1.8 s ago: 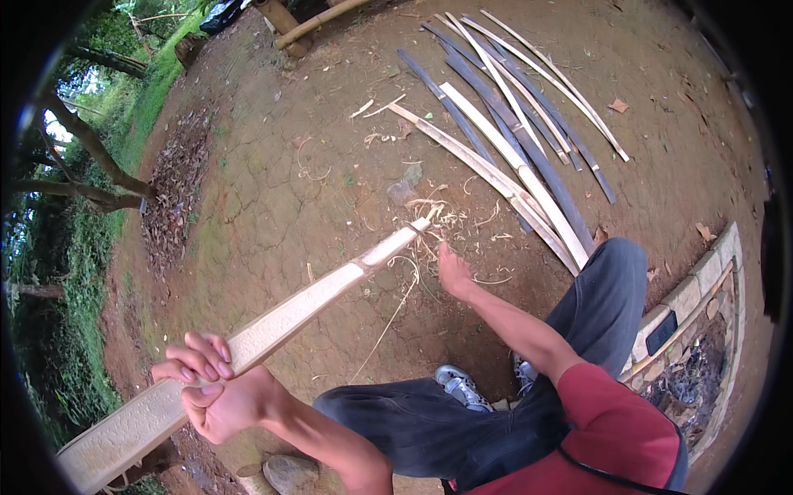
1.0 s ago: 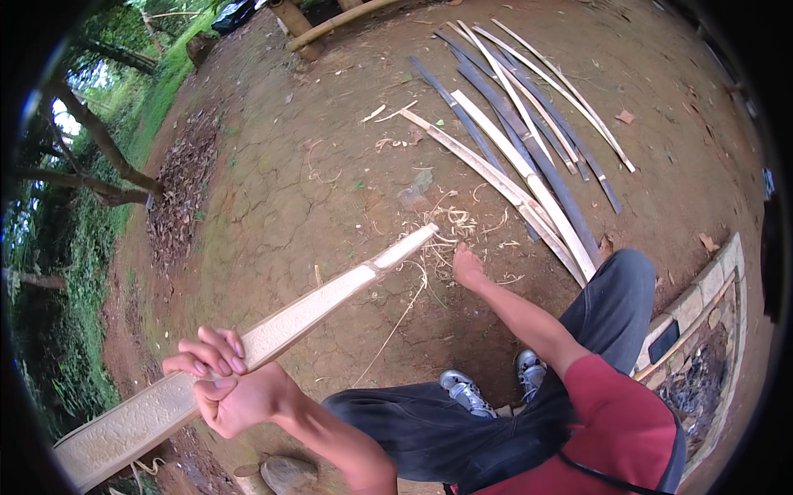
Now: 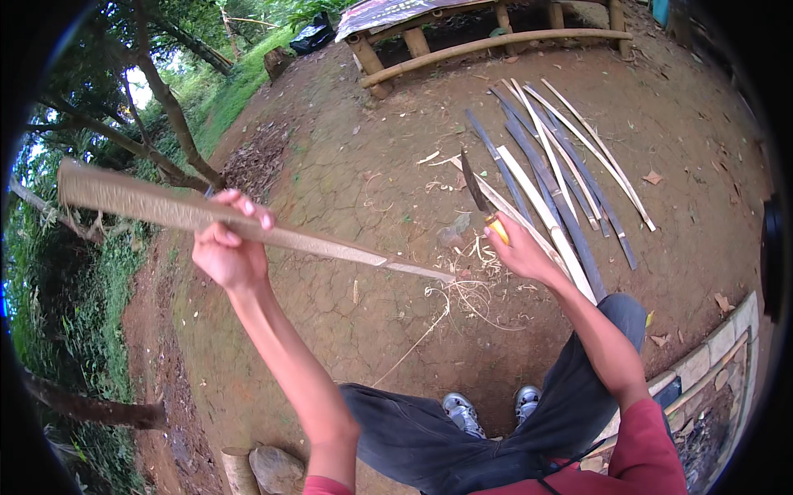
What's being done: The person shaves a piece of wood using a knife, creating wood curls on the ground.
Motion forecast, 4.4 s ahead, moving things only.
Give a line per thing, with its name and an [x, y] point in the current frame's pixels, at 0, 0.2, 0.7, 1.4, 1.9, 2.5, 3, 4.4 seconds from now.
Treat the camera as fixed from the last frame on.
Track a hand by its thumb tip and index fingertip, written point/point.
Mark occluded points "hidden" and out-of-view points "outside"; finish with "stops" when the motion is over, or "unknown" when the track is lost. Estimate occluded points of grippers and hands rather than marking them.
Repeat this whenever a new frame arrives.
long split bamboo slat: [266, 233] [263, 194] [410, 180] [483, 222] [323, 327] [310, 312] [328, 333] [352, 306]
yellow-handled knife: [482, 202] [490, 184] [453, 188] [542, 206] [452, 313] [446, 317] [428, 323] [469, 291]
left hand: [230, 232]/[233, 205] [243, 189]/[228, 207] [386, 132]/[409, 110] [358, 313]/[374, 285] [234, 340]/[272, 342] [232, 290]/[254, 291] [261, 334]/[272, 345] [302, 331]/[295, 320]
right hand: [489, 230]/[497, 230] [482, 230]/[489, 229] [416, 247]/[439, 223] [487, 216]/[508, 213] [435, 288]/[440, 291] [441, 332]/[450, 326] [436, 337]/[445, 331] [470, 306]/[475, 303]

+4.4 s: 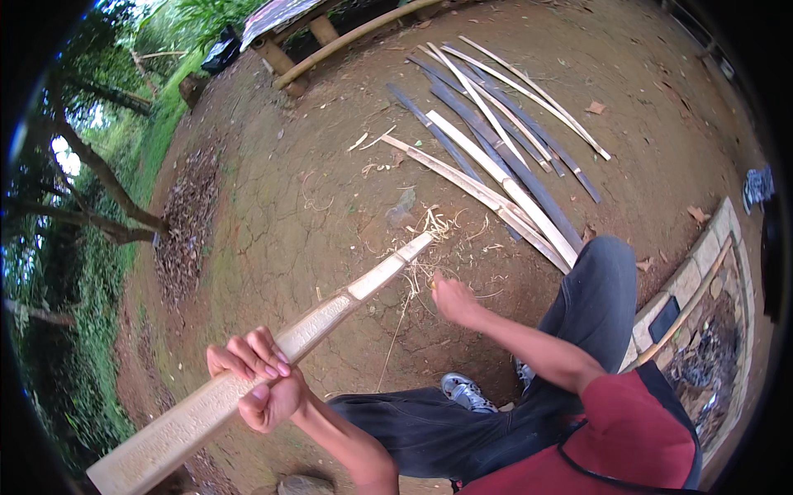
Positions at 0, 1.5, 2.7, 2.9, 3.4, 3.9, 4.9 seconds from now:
long split bamboo slat: [295, 340] [284, 355] [288, 365] [281, 362] [281, 357] [279, 368] [275, 337]
yellow-handled knife: [425, 275] [385, 303] [398, 285] [353, 318] [399, 282] [393, 295] [389, 305]
left hand: [253, 384]/[244, 373] [247, 387]/[236, 385] [250, 396]/[244, 398] [241, 393]/[241, 396] [243, 387]/[238, 389] [237, 400]/[234, 402] [225, 385]/[204, 378]
right hand: [431, 289]/[436, 284] [399, 314]/[405, 306] [406, 305]/[411, 299] [394, 325]/[397, 314] [415, 297]/[418, 292] [403, 307]/[409, 299] [408, 314]/[414, 307]

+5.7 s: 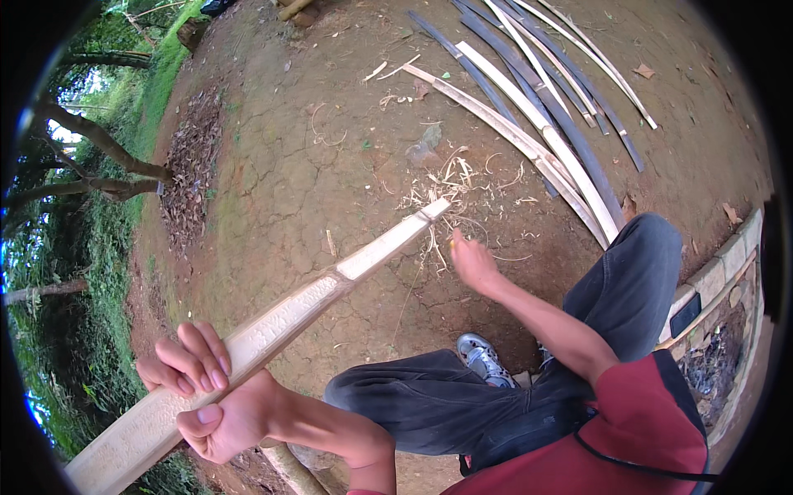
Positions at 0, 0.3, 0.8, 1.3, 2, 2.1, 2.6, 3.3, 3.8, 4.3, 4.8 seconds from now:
long split bamboo slat: [270, 332] [269, 329] [265, 331] [261, 326] [251, 322] [250, 320] [264, 342] [268, 342] stops
yellow-handled knife: [441, 230] [417, 247] [399, 257] [456, 223] [430, 254] [432, 254] [404, 276] [415, 272] [431, 255] [413, 256] [421, 258]
left hand: [207, 411]/[178, 396] [198, 408]/[179, 393] [188, 395]/[179, 387] [195, 396]/[179, 387] [149, 385]/[148, 333] [183, 356]/[191, 313] [184, 355]/[210, 372] [196, 358]/[225, 372] stops
right hand: [445, 253]/[449, 249] [433, 263]/[436, 249] [429, 262]/[432, 255] [459, 243]/[462, 238] [436, 270]/[440, 261] [437, 268]/[442, 259] [417, 292]/[423, 283] [427, 283]/[431, 278] [435, 269]/[439, 266] [423, 268]/[424, 261] [427, 268]/[434, 264]

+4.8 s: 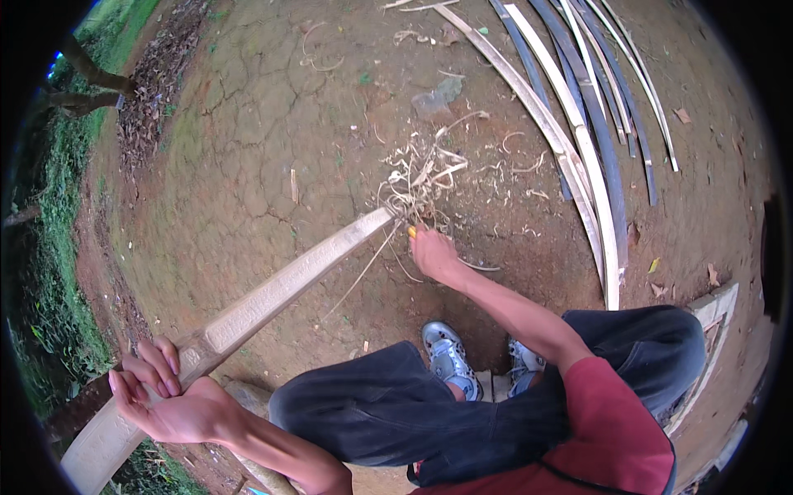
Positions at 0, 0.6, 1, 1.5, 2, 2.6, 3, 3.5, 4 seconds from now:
long split bamboo slat: [213, 342] [218, 334] [219, 326] [216, 330] [213, 328] [206, 337] [208, 344] stops
yellow-handled knife: [406, 224] [410, 221] [410, 225] [393, 219] [405, 218] [387, 206] [399, 216] [377, 237] [361, 252]
left hand: [112, 369]/[148, 396] [110, 371]/[147, 397] [108, 368]/[144, 393] [111, 371]/[143, 390] [109, 366]/[140, 380] [113, 368]/[146, 383] [116, 377]/[149, 392] [123, 380]/[152, 392] [124, 383]/[150, 393]
right hand: [412, 237]/[420, 234] [408, 241]/[419, 240] [414, 242]/[425, 241] [403, 235]/[409, 231] [414, 235]/[420, 233] [400, 225]/[403, 219] [418, 230]/[420, 228] [393, 249]/[399, 247] [385, 270]/[391, 265]

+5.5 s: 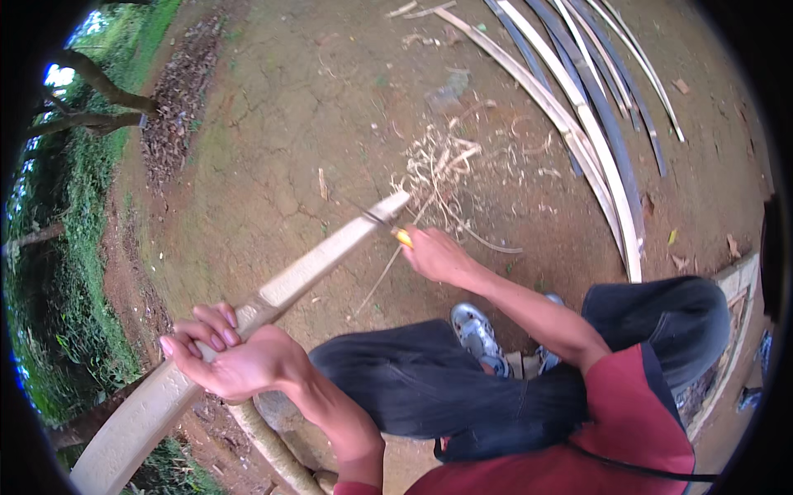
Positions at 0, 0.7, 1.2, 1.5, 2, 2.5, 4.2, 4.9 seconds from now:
long split bamboo slat: [248, 317] [247, 316] [222, 314] [210, 327] [218, 331] [224, 312] [251, 285] [237, 285]
yellow-handled knife: [388, 226] [394, 229] [389, 224] [398, 227] [402, 223] [394, 223] [406, 210] [371, 228]
left hand: [167, 344]/[203, 353] [166, 339]/[201, 346] [159, 325]/[193, 332] [163, 323]/[195, 331] [166, 332]/[204, 341] [162, 329]/[195, 338] [185, 296]/[188, 316] [176, 298]/[171, 302]
right hand: [408, 250]/[414, 241] [413, 252]/[416, 244] [409, 250]/[412, 236] [410, 250]/[415, 235] [416, 244]/[421, 233] [411, 245]/[416, 236] [419, 231]/[420, 227] [395, 244]/[398, 238]

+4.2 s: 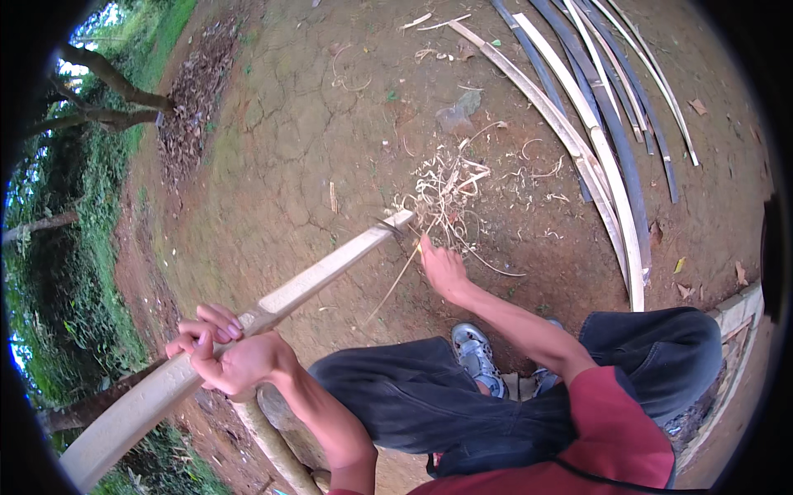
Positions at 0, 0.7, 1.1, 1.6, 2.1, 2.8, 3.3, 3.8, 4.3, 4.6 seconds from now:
long split bamboo slat: [250, 324] [239, 320] [238, 316] [239, 318] [235, 312] [218, 320] [187, 334] [173, 323] [196, 361] [215, 366]
yellow-handled knife: [405, 236] [370, 255] [408, 234] [380, 246] [404, 238] [425, 246] [396, 198] [379, 273] [392, 262] [377, 269]
left hand: [194, 334]/[197, 350] [187, 331]/[182, 334] [186, 323]/[190, 339] [182, 329]/[187, 335] [193, 321]/[179, 326] [200, 319]/[180, 325] [219, 341]/[189, 290] [232, 334]/[200, 251] [250, 366]/[220, 328] [248, 356]/[205, 346]
right hand: [418, 257]/[418, 253] [393, 270]/[396, 264] [424, 248]/[424, 242] [392, 267]/[398, 261] [407, 256]/[417, 250] [428, 257]/[435, 251] [413, 228]/[420, 220] [402, 310]/[414, 297] [405, 282]/[414, 274] [389, 293]/[394, 290]

